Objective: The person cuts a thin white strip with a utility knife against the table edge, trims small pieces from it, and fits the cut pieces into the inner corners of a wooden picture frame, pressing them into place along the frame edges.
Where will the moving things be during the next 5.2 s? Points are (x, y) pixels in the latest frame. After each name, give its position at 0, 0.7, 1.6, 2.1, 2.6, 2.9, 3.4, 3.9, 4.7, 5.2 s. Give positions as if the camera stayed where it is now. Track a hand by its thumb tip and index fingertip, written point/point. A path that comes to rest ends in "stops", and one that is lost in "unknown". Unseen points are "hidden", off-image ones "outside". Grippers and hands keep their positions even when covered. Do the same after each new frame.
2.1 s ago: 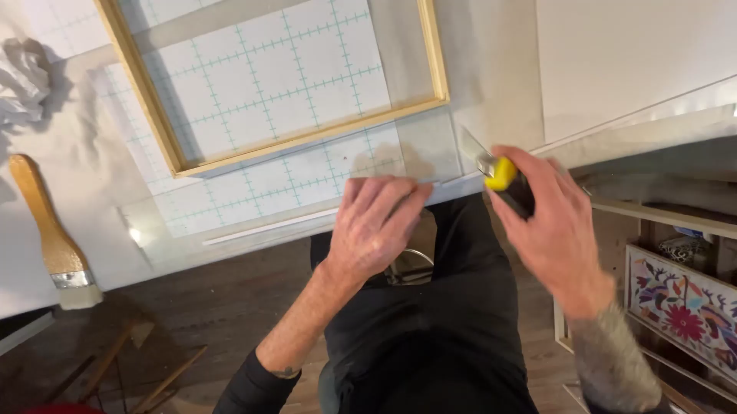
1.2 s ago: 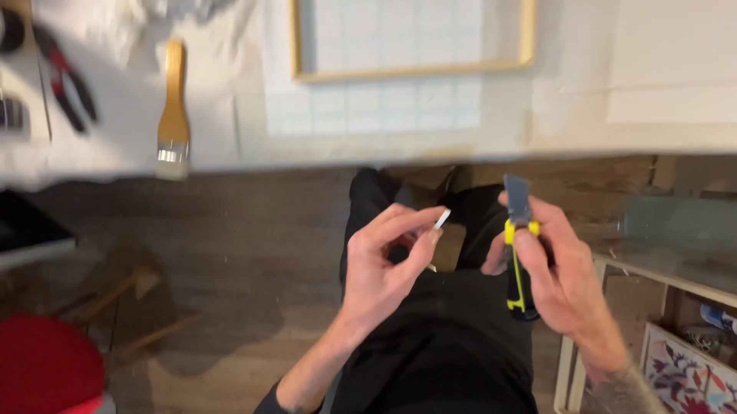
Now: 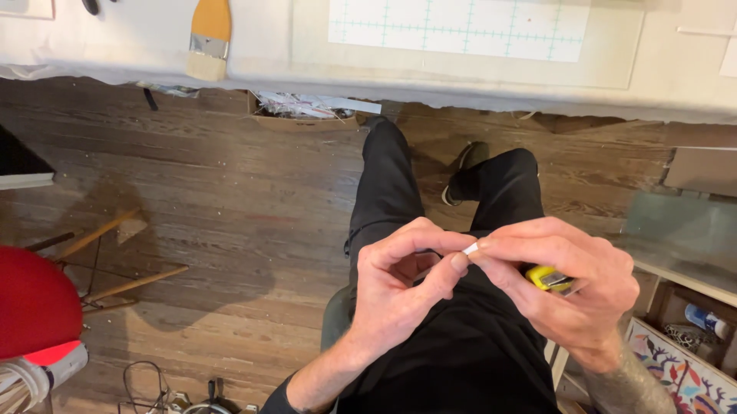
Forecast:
yellow and black utility knife: (549, 278) (518, 273) hidden hidden hidden hidden hidden hidden (519, 243) (419, 231)
short thin white strip: (465, 252) (449, 240) (444, 233) (439, 230) (415, 277) (415, 278) (416, 282) (420, 288) (394, 249) (337, 182)
left hand: (462, 261)/(471, 240) (451, 252)/(458, 227) (443, 244)/(450, 222) (440, 240)/(445, 218) (440, 231)/(445, 211) (442, 235)/(448, 214) (444, 235)/(450, 214) (447, 235)/(458, 216) (433, 245)/(420, 220) (357, 223)/(352, 208)
right hand: (478, 250)/(494, 235) (485, 255)/(485, 243) (472, 238)/(468, 215) (472, 239)/(462, 209) (483, 239)/(460, 205) (476, 240)/(466, 207) (486, 239)/(469, 203) (504, 249)/(481, 212) (454, 240)/(458, 228) (374, 218)/(371, 205)

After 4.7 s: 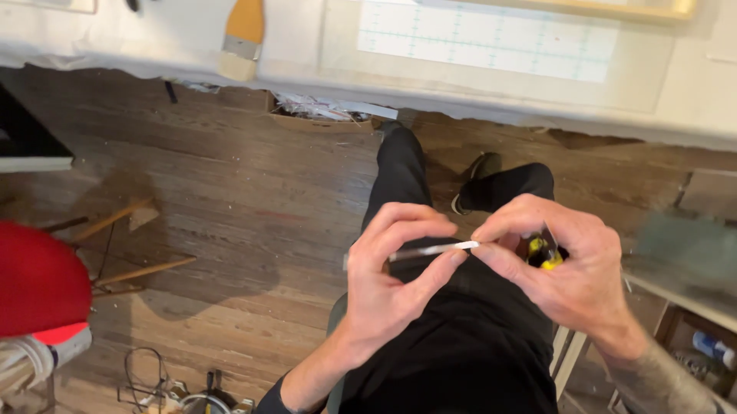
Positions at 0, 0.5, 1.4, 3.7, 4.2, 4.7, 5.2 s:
yellow and black utility knife: (546, 253) (444, 236) hidden hidden hidden hidden (539, 307)
short thin white strip: (417, 253) (362, 183) hidden hidden hidden (429, 271) (492, 266)
left hand: (458, 251)/(447, 225) (380, 225)/(376, 210) (269, 153)/(275, 158) (247, 91)/(243, 95) (370, 175)/(374, 156) (510, 274)/(511, 264) (547, 247)/(558, 232)
right hand: (478, 247)/(483, 235) (397, 221)/(396, 207) unknown

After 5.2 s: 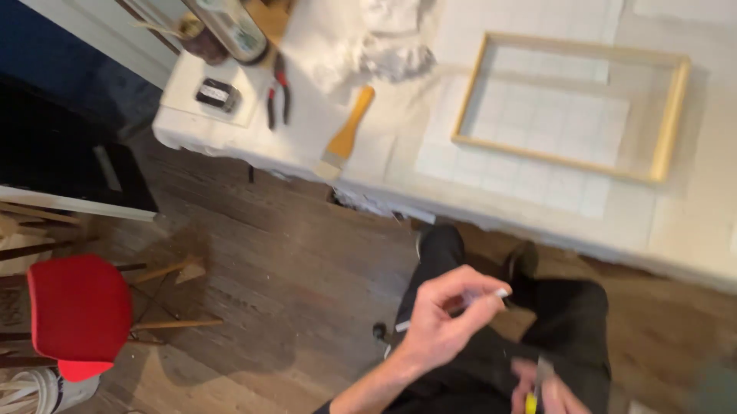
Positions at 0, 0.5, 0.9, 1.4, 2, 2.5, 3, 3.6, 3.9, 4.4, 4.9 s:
yellow and black utility knife: (536, 397) (576, 368) (572, 372) hidden hidden hidden hidden hidden hidden hidden (585, 347)
short thin white strip: (454, 308) (506, 325) (494, 311) (490, 307) (489, 298) (488, 291) (488, 291) (468, 286) (440, 289) (460, 294) (483, 294)
left hand: (493, 299)/(501, 290) (511, 333)/(515, 322) (514, 340)/(517, 329) (517, 346)/(520, 334) (515, 355)/(519, 340) (520, 352)/(522, 335) (522, 360)/(525, 340) (521, 351)/(530, 334) (524, 351)/(529, 330) (530, 348)/(536, 328) (546, 323)/(552, 306)
right hand: (528, 377)/(519, 378) (542, 340)/(552, 330) (531, 345)/(551, 337) (530, 347)/(554, 335) (530, 343)/(560, 329) (529, 338)/(558, 328) (536, 339)/(559, 334) (528, 347)/(556, 335) (531, 341)/(555, 329) (523, 352)/(549, 341) (539, 328)/(561, 320)

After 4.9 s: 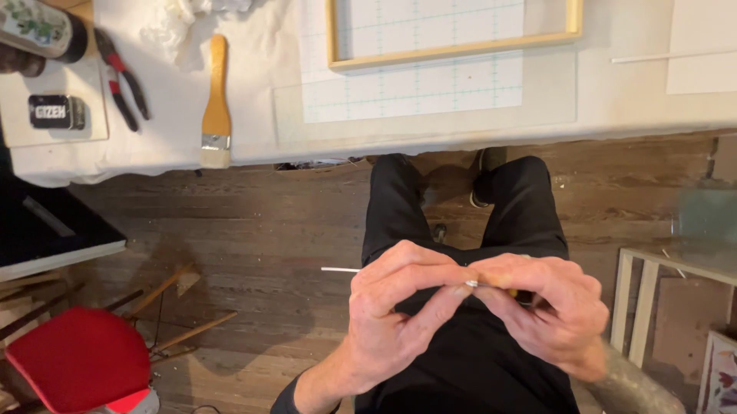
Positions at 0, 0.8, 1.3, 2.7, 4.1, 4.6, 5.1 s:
yellow and black utility knife: (518, 294) (587, 231) (561, 190) (535, 167) (532, 176) (544, 173) (542, 176)
short thin white strip: (397, 275) (447, 128) (443, 115) (428, 120) (431, 127) (423, 128) (421, 129)
left hand: (468, 288)/(466, 272) (541, 131)/(559, 111) (518, 132)/(534, 109) (512, 148)/(529, 122) (513, 154)/(531, 126) stops
right hand: (470, 285)/(488, 273) (609, 169)/(587, 172) (540, 205)/(572, 160) (522, 184)/(536, 140) (521, 193)/(536, 150) stops

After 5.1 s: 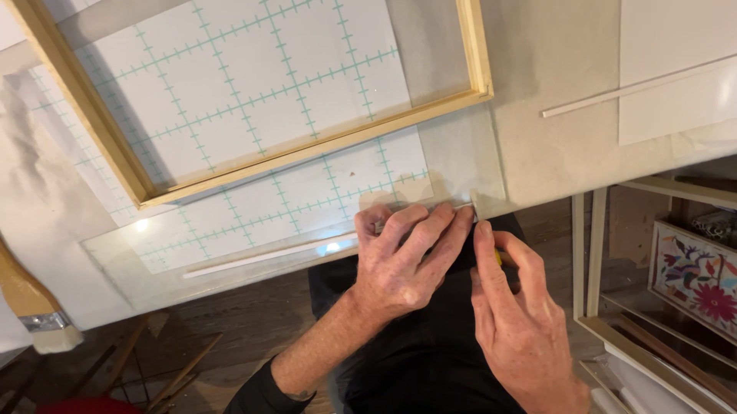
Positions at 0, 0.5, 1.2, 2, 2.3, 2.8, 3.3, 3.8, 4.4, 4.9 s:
yellow and black utility knife: (496, 256) (496, 252) (501, 258) (509, 278) (537, 247) (566, 229) (443, 331) (352, 306) (450, 375) outside
short thin white strip: (327, 240) (328, 240) (333, 242) (337, 249) (335, 246) (327, 249) (292, 295) outside (247, 412) outside
left hand: (452, 240)/(464, 209) (452, 241)/(465, 211) (452, 243)/(466, 212) (453, 242)/(467, 215) (448, 237)/(464, 218) (444, 234)/(458, 215) (363, 289)/(367, 276) outside outside outside
right hand: (480, 280)/(481, 230) (483, 282)/(481, 226) (479, 285)/(485, 230) (479, 291)/(486, 237) (503, 234)/(541, 195) (515, 220)/(545, 192) (439, 337)/(422, 313) (338, 328)/(338, 308) (402, 380)/(414, 360) outside

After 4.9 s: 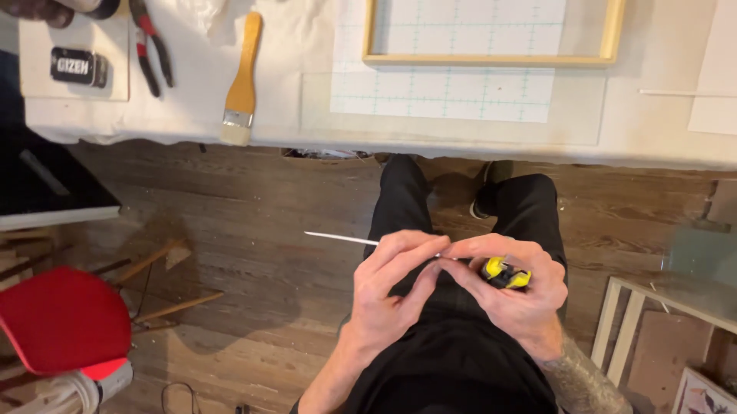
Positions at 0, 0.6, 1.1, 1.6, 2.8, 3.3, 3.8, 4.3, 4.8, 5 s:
yellow and black utility knife: (504, 274) (514, 305) hidden hidden hidden hidden hidden (529, 267) (596, 254) (591, 237)
short thin white strip: (374, 243) (429, 273) (421, 258) (419, 255) (376, 261) (393, 273) (373, 271) (413, 237) (470, 127) (467, 115)
left hand: (434, 262)/(437, 238) (440, 278)/(436, 269) (451, 292)/(450, 282) (455, 296)/(453, 285) (461, 296)/(461, 284) (470, 301)/(467, 283) (472, 290)/(470, 276) (511, 247)/(511, 230) (557, 153)/(576, 136) (544, 142)/(561, 125)
right hand: (446, 260)/(469, 245) (480, 292)/(476, 281) (474, 304)/(476, 283) (476, 309)/(475, 283) (487, 305)/(479, 275) (477, 299)/(486, 280) (484, 289)/(486, 278) (503, 253)/(510, 243) (619, 209)/(591, 202) (582, 221)/(576, 186)

